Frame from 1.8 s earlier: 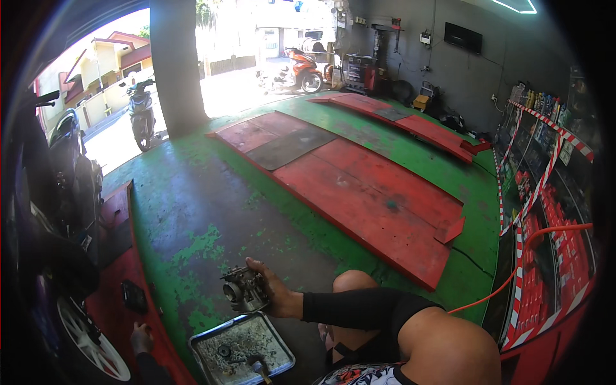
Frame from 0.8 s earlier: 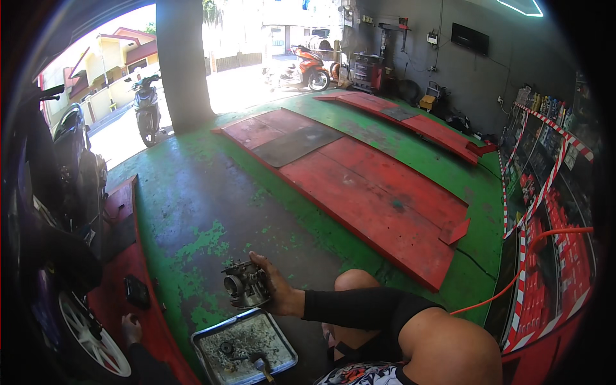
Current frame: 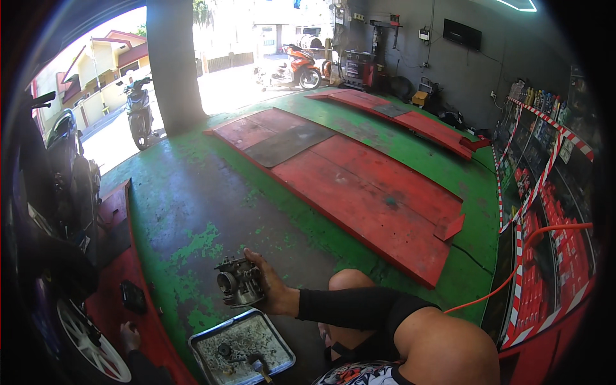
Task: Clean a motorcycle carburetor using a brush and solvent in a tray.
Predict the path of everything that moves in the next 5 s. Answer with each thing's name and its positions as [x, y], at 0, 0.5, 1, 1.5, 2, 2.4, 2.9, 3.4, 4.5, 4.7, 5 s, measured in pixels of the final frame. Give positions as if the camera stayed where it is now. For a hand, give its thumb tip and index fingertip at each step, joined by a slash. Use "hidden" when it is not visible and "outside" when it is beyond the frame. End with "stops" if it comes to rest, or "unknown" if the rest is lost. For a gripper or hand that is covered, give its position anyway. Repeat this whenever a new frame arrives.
metal carburetor: [240, 282] [240, 279] [244, 278] [242, 278] [237, 278] [237, 278] [249, 269] [234, 269] [248, 264] stops
left hand: [134, 329]/[133, 325] [137, 330]/[135, 326] [137, 331]/[136, 326] [135, 330]/[134, 325] [164, 296]/[164, 289] [152, 326]/[152, 318] [172, 319]/[169, 314] [167, 300]/[168, 296] [171, 342]/[174, 338] stops
right hand: [248, 249]/[224, 267] [249, 247]/[225, 265] [251, 246]/[227, 264] [251, 244]/[226, 264] [244, 246]/[222, 270] [247, 245]/[223, 268] [256, 247]/[235, 260] [236, 237]/[222, 260] [254, 232]/[234, 251] stops

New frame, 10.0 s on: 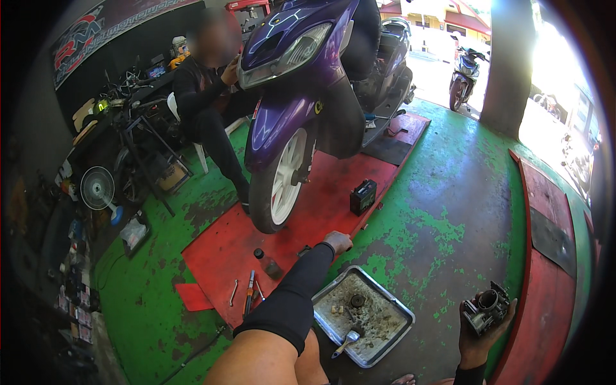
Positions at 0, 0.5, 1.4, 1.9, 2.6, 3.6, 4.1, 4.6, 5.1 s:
metal carburetor: [486, 309] [486, 309] [485, 311] [471, 316] [410, 322] [408, 324] [402, 324] [394, 328] [387, 323]
yellow-handled paintbrush: [347, 342] [347, 342] [347, 342] [347, 342] [347, 342] [347, 342] [346, 344] [353, 341] [370, 313]
left hand: [344, 248]/[347, 249] [345, 248]/[347, 249] [345, 247]/[347, 248] [349, 260]/[352, 262] [364, 234]/[369, 238] [330, 288]/[338, 286] [337, 341]/[343, 345] [341, 343]/[350, 344] [370, 320]/[372, 316]
right hand: [515, 299]/[494, 291] [515, 299]/[494, 292] [515, 299]/[495, 291] [506, 305]/[483, 294] [440, 315]/[417, 303] [425, 319]/[413, 312] [421, 320]/[411, 316] [410, 322]/[399, 320] [404, 316]/[396, 315]

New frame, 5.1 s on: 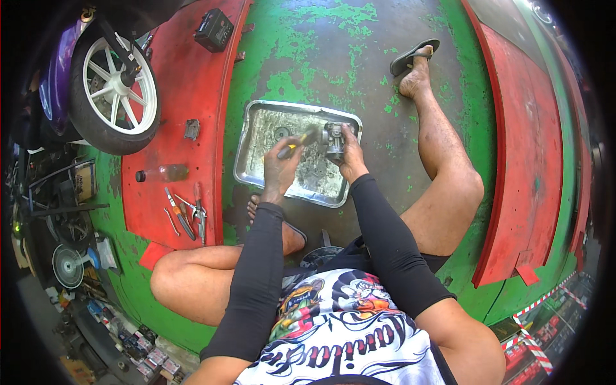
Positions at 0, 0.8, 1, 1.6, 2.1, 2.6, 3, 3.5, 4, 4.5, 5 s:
metal carburetor: [334, 141] [335, 139] [334, 141] [333, 138] [337, 141] [335, 141] [343, 136] [344, 131] [343, 133] [333, 141] [333, 150]
yellow-handled paintbrush: [297, 143] [295, 144] [300, 149] [308, 142] [300, 138] [275, 136] [287, 136] [286, 144] [274, 142] [283, 150] [309, 159]
left hand: [308, 151]/[307, 145] [301, 154]/[304, 146] [308, 151]/[312, 144] [307, 150]/[310, 141] [304, 145]/[306, 137] [287, 143]/[291, 136] [293, 142]/[296, 134] [297, 149]/[299, 141] [288, 143]/[291, 136] [290, 144]/[295, 142] [311, 166]/[317, 158]
right hand: [348, 125]/[340, 128] [337, 123]/[338, 125] [335, 125]/[342, 124] [338, 124]/[339, 124] [341, 124]/[338, 124] [342, 123]/[330, 129] [352, 114]/[335, 118] [352, 112]/[338, 116] [355, 114]/[336, 117] [344, 127]/[331, 117] [337, 129]/[327, 136]

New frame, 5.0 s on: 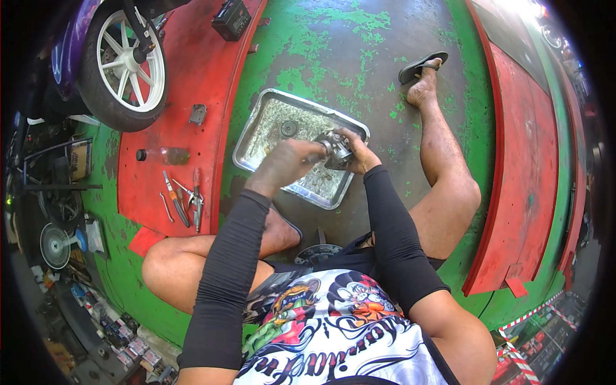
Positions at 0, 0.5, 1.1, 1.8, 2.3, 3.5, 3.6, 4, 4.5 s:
metal carburetor: [335, 149] [345, 144] [349, 137] [348, 136] [343, 136] [362, 125] [359, 126] [347, 126] [328, 129]
yellow-handled paintbrush: [314, 154] [307, 138] [306, 139] [304, 144] [311, 143] [303, 192] stops
clear plastic solvent bottle: [165, 155] [165, 155] [165, 155] [165, 155] [165, 155] [165, 155] [165, 155] [165, 155] [192, 138]
left hand: [314, 162]/[321, 155] [311, 147]/[316, 140] [310, 146]/[314, 139] [307, 153]/[313, 145] [305, 147]/[314, 140] [303, 195]/[309, 191] [295, 188]/[301, 185] [152, 174]/[146, 167] [196, 155]/[187, 133]
right hand: [341, 129]/[329, 135] [359, 128]/[332, 131] [369, 122]/[337, 122] [366, 122]/[339, 125] [360, 115]/[332, 123] [382, 114]/[363, 112] [379, 116]/[360, 113] [365, 116]/[348, 112] [343, 118]/[327, 119]

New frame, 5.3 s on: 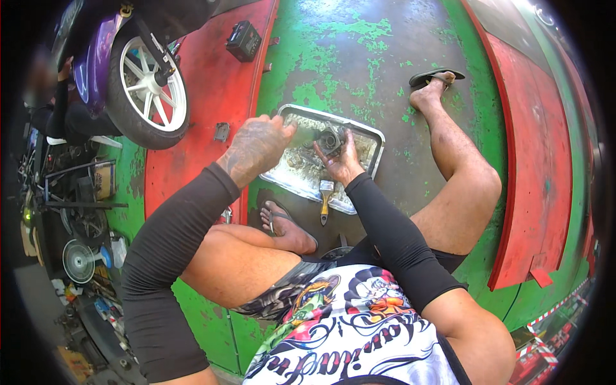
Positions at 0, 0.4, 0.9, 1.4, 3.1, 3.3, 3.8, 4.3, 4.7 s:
clear plastic solvent bottle: [299, 138] [301, 145] [303, 153] [305, 150] [297, 149] [295, 145] [293, 149] [294, 148] [299, 148]
left hand: [277, 149]/[289, 126] [280, 158]/[291, 131] [283, 167]/[294, 140] [284, 161]/[298, 138] [278, 158]/[284, 135] [280, 156]/[283, 130] [279, 159]/[279, 138] [280, 156]/[280, 135] [282, 157]/[283, 135]
right hand: [349, 129]/[329, 132] [343, 132]/[325, 137] [345, 138]/[326, 143] [344, 138]/[325, 142] [326, 139]/[326, 142] [321, 148]/[343, 133] [319, 159]/[331, 134] [318, 164]/[325, 135] [315, 165]/[326, 128]

